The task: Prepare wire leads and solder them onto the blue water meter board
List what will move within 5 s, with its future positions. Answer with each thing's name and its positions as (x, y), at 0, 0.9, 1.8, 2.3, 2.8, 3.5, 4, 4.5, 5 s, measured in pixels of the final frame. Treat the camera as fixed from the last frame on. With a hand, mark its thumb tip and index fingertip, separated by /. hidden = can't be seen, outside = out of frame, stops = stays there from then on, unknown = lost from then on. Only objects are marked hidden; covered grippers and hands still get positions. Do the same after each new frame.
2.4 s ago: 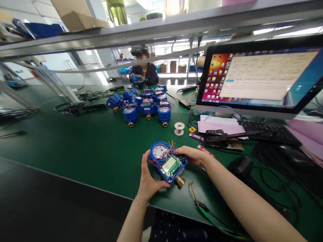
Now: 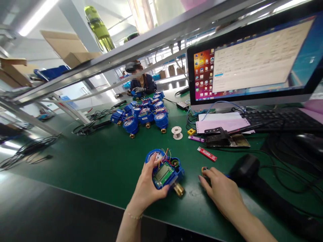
open blue water meter with green circuit board: (164, 171) (162, 174) (164, 172) (165, 172) (165, 173) (174, 170) (181, 169) (180, 171) (178, 171)
multicolored wire lead cable: (204, 171) (209, 193) stops
red lighter: (207, 154) (207, 154) (203, 152) (207, 154) (200, 148) (196, 158) (198, 158) (197, 167) (191, 165)
left hand: (166, 185)/(155, 154) (158, 159)/(158, 164) (159, 160)/(160, 162) (160, 159)/(159, 163) (160, 159)/(160, 163) (171, 156)/(173, 161) (176, 155)/(177, 159) (176, 156)/(176, 160) (175, 157)/(175, 162)
right hand: (201, 176)/(202, 175) (165, 155)/(164, 157) (207, 156)/(203, 156) (218, 186)/(216, 183) (205, 149)/(203, 149) (193, 142)/(197, 163) (195, 145)/(183, 158) (191, 153)/(184, 162) (185, 158)/(185, 166)

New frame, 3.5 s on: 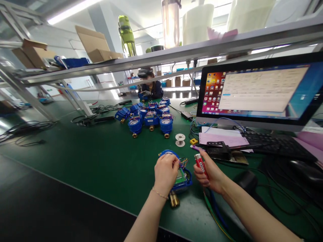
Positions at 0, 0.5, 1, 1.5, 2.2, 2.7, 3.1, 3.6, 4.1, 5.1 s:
red lighter: (201, 166) (202, 166) (200, 175) (195, 172) (195, 173) (194, 172) (194, 172) (195, 173) (195, 172) (191, 171)
left hand: (177, 160)/(178, 165) (182, 161)/(182, 164) (181, 161)/(181, 165) (181, 162)/(180, 167) (181, 163)/(180, 168) (180, 163)/(180, 169) (180, 163)/(179, 169) (180, 163)/(179, 169) (179, 163)/(177, 168) (175, 164)/(172, 170)
right hand: (198, 151)/(202, 171) (199, 154)/(187, 164) (195, 161)/(188, 168) (188, 165)/(189, 172) (189, 165)/(190, 172) (188, 165)/(190, 171) (189, 164)/(190, 170) (189, 165)/(189, 170) (188, 163)/(188, 169) (186, 163)/(186, 168)

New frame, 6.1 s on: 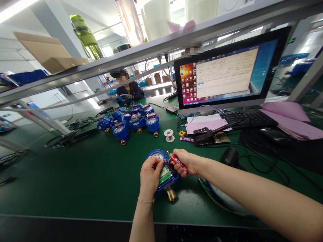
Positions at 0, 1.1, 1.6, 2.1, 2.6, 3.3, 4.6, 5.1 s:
red lighter: hidden (170, 142) (170, 148) (167, 151) (171, 150) (171, 153) (170, 155) (170, 151)
left hand: (162, 161)/(162, 167) (158, 157)/(158, 157) (157, 157)/(160, 158) (157, 158)/(159, 160) (157, 161)/(158, 163) (156, 162)/(157, 164) (156, 159)/(157, 163) (158, 161)/(158, 163)

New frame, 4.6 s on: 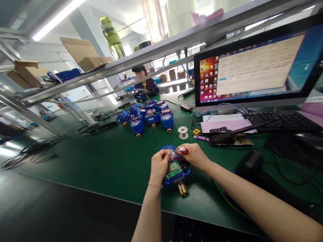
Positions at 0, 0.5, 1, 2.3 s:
red lighter: (184, 151) (185, 147) (201, 145) (205, 152)
left hand: (170, 153)/(172, 157) (172, 155)/(172, 157) (169, 154)/(169, 152) (164, 190)/(164, 155)
right hand: (176, 152)/(177, 154) (177, 153)/(177, 154) (194, 148)/(194, 147) (213, 156)/(210, 151)

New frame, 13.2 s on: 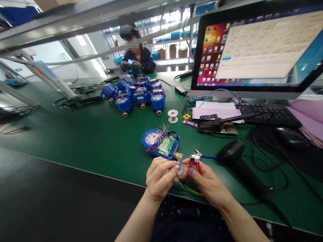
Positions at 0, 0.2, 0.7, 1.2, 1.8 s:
multicolored wire lead cable: (184, 184) (188, 192) (191, 199) (190, 199) (187, 197)
red lighter: (195, 165) (197, 171) (191, 176) stops
left hand: (176, 169)/(179, 170) (181, 173)/(184, 174) (186, 177)/(191, 177) (184, 176)/(190, 174) (182, 175)/(187, 173)
right hand: (189, 169)/(184, 164) (199, 155)/(196, 182) (191, 163)/(197, 189) (191, 164)/(197, 189) (189, 159)/(193, 185)

